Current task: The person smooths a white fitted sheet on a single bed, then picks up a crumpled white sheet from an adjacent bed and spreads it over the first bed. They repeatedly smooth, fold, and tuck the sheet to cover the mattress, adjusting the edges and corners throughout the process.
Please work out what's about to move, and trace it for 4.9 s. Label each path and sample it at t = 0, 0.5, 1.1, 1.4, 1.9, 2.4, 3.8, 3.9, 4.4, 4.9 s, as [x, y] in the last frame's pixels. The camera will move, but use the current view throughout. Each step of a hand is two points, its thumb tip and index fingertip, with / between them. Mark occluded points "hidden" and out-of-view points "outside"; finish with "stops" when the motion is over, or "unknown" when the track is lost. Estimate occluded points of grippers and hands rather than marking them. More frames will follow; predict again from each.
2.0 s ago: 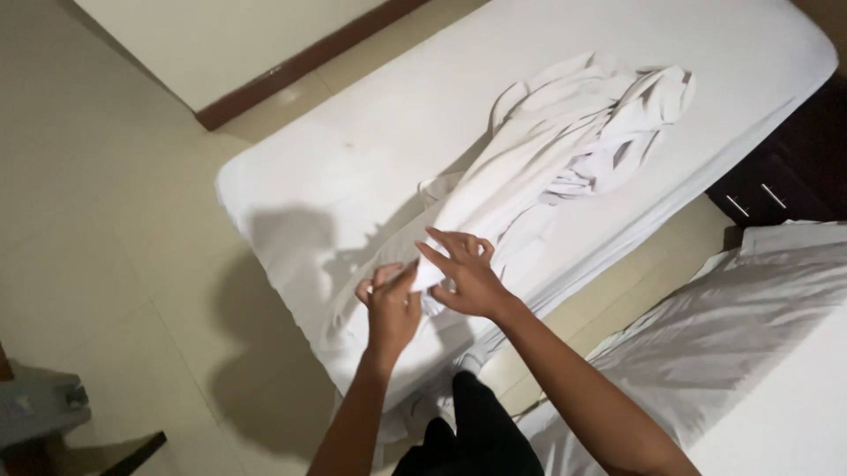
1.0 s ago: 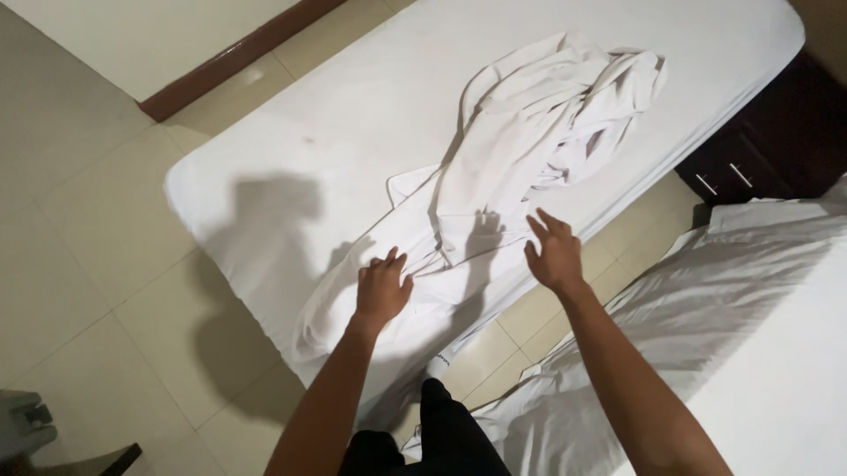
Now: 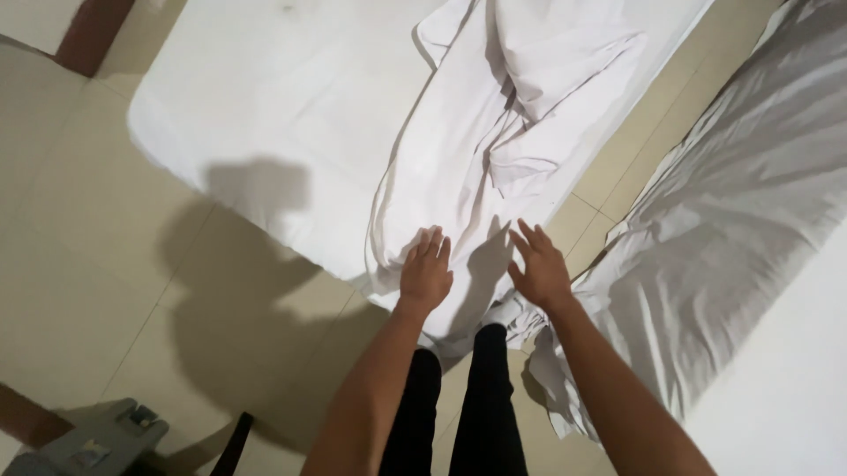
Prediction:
crumpled white sheet: [496, 119] [496, 119] [490, 143] [551, 154] [636, 209] [670, 292] [515, 218] [508, 210] [464, 216] [379, 175]
left hand: [451, 273]/[447, 239] [445, 273]/[451, 255] [475, 337]/[481, 317] [504, 379]/[497, 324] [481, 358]/[493, 324] [436, 391]/[457, 357] [238, 351]/[260, 331] [218, 349]/[239, 330] [171, 372]/[201, 363] [53, 333]/[68, 312]
right hand: [511, 265]/[511, 231] [478, 299]/[477, 260] [516, 326]/[491, 288] [533, 361]/[508, 313] [609, 452]/[604, 412] outside [458, 411]/[453, 363] [446, 404]/[440, 352] [272, 391]/[248, 313] [247, 325]/[214, 262]

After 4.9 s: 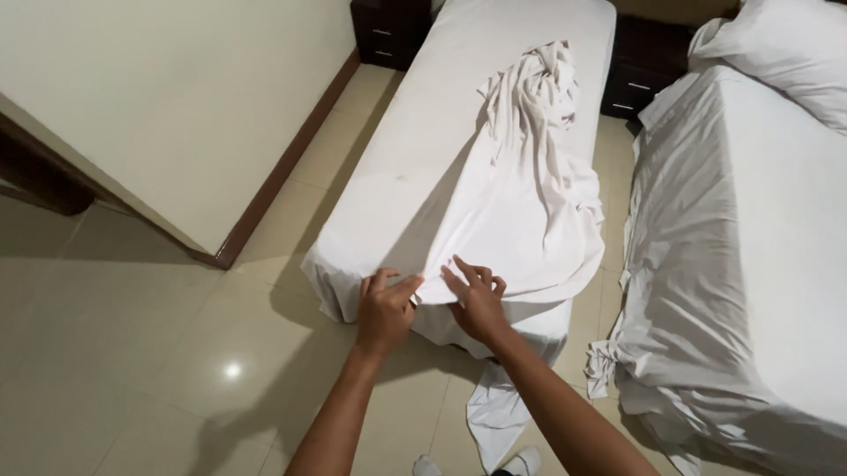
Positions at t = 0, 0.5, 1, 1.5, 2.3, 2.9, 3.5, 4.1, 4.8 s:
crumpled white sheet: [523, 198] [519, 184] [528, 156] [510, 151] [480, 133] [481, 129] [488, 132] [472, 137] [481, 141]
left hand: [405, 297]/[421, 277] [354, 262]/[367, 242] [324, 245]/[332, 221] [287, 237]/[293, 215] [354, 212]/[341, 182] [338, 188]/[346, 177] [342, 193]/[344, 184] [362, 195]/[367, 186] [348, 188]/[352, 179]
right hand: [454, 307]/[440, 270] [456, 281]/[453, 260] [414, 266]/[410, 217] [423, 236]/[396, 202] [369, 217]/[355, 185] [401, 209]/[398, 180] [418, 207]/[411, 187] [382, 213]/[380, 180] [447, 234]/[437, 193]

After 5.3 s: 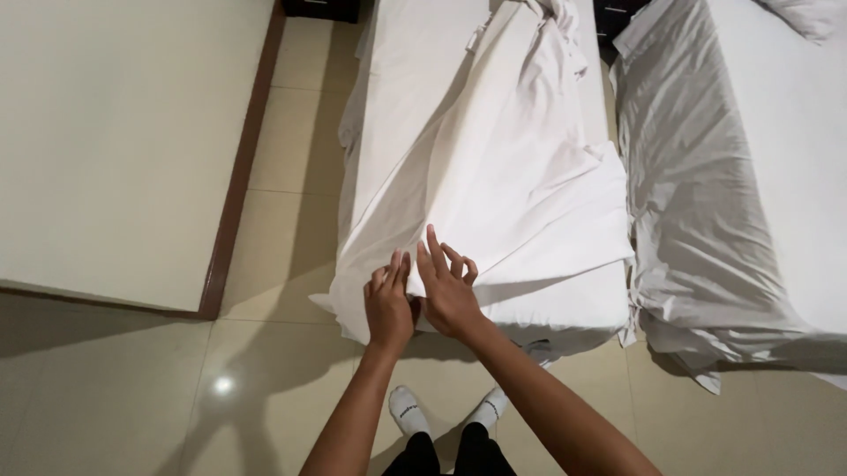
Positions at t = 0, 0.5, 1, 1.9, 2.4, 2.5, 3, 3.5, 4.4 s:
crumpled white sheet: [503, 185] [523, 189] [514, 181] [514, 195] [521, 200] [531, 203] [521, 224] [483, 226] [501, 224]
left hand: [413, 294]/[406, 258] [434, 292]/[444, 270] [403, 275]/[405, 258] [484, 293]/[484, 258] [503, 311]/[522, 283] [521, 326]/[545, 295] [582, 353]/[603, 327] [566, 363]/[576, 334] [584, 355]/[597, 328]
right hand: [432, 294]/[420, 245] [488, 303]/[505, 248] [552, 276]/[539, 241] [507, 291]/[493, 249] [538, 319]/[553, 261] [570, 315]/[577, 266] [716, 335]/[721, 298] [594, 363]/[591, 328] [713, 355]/[708, 332]

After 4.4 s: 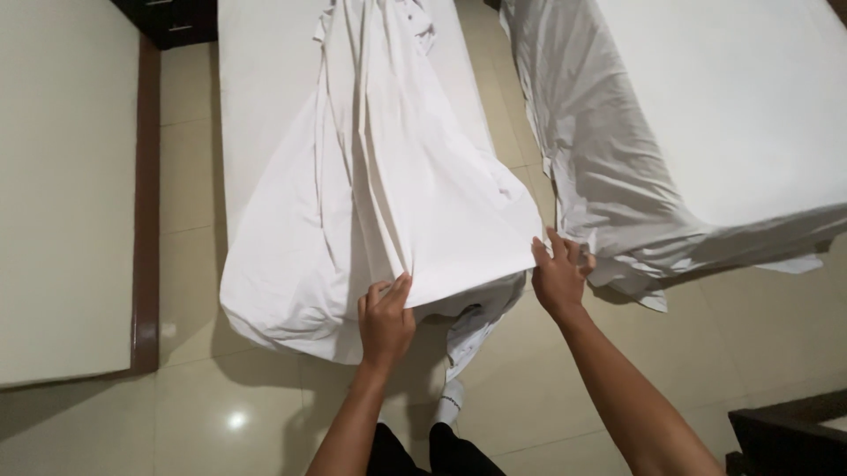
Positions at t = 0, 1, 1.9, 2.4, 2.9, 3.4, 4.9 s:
crumpled white sheet: [384, 198] [366, 213] [427, 109] stops
left hand: [404, 304]/[407, 275] [514, 345]/[523, 320] [190, 372]/[179, 333] [82, 394]/[63, 354] [63, 272]/[47, 234] [44, 191]/[31, 156] [59, 77]/[53, 44]
right hand: [544, 262]/[534, 241] [613, 309]/[613, 269] [394, 311]/[394, 270] [308, 291]/[302, 251] [260, 219]/[265, 177] [219, 162]/[223, 120] [200, 69]/[211, 35]

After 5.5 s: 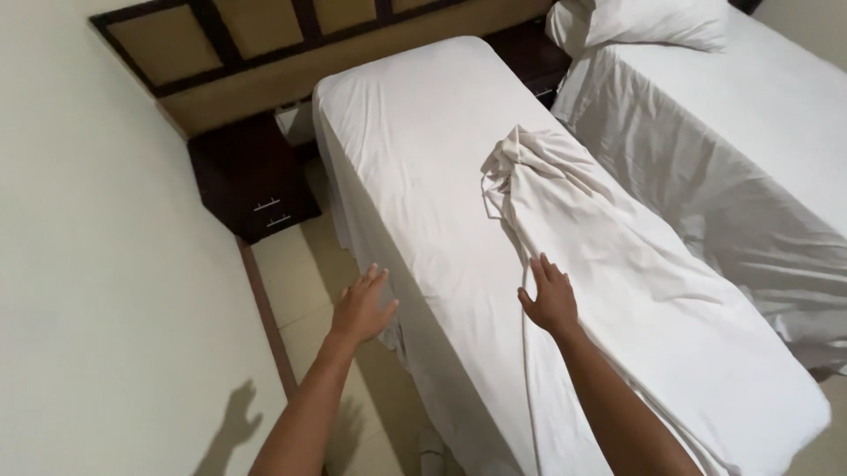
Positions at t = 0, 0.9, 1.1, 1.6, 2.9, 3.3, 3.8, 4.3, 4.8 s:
crumpled white sheet: [635, 304] [635, 304] [635, 304] [635, 304] [621, 279] [619, 255] [610, 240] [611, 249] [611, 266]
left hand: [394, 303]/[382, 270] [395, 219]/[401, 199] [405, 217]/[412, 200] [453, 222]/[464, 210] [489, 200]/[496, 178] [461, 163]/[471, 156] [445, 119]/[454, 113] [444, 123]/[455, 116] [458, 152]/[478, 128]
right hand: [520, 293]/[534, 259] [495, 264]/[516, 245] [494, 263]/[514, 245] [504, 254]/[523, 245] [482, 204]/[480, 195] [469, 155]/[468, 150] [451, 155]/[467, 142] [451, 141]/[468, 123] [463, 158]/[477, 134]

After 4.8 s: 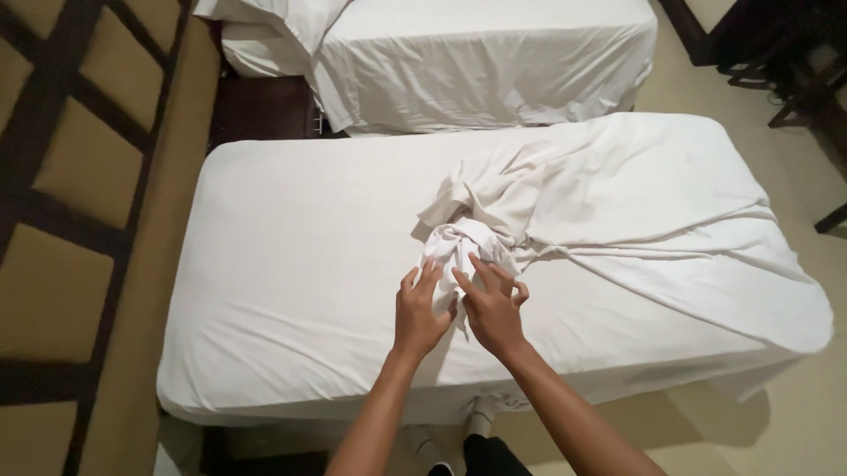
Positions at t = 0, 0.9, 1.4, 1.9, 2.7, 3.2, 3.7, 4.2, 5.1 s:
crumpled white sheet: [609, 218] [627, 210] [637, 206] [621, 199] [577, 196] [562, 210] [571, 211] [580, 208] [576, 202]
left hand: [454, 303]/[441, 266] [439, 263]/[444, 252] [488, 254]/[493, 230] [422, 229]/[423, 210] [327, 247]/[348, 226] [328, 297]/[321, 229] [328, 264]/[339, 238] [321, 254]/[327, 228] [303, 266]/[306, 251]
right hand: [470, 301]/[454, 273] [547, 288]/[536, 266] [489, 266]/[484, 242] [480, 276]/[470, 256] [404, 246]/[390, 221] [349, 246]/[330, 221] [362, 262]/[342, 235] [414, 258]/[400, 226] [378, 241]/[376, 236]

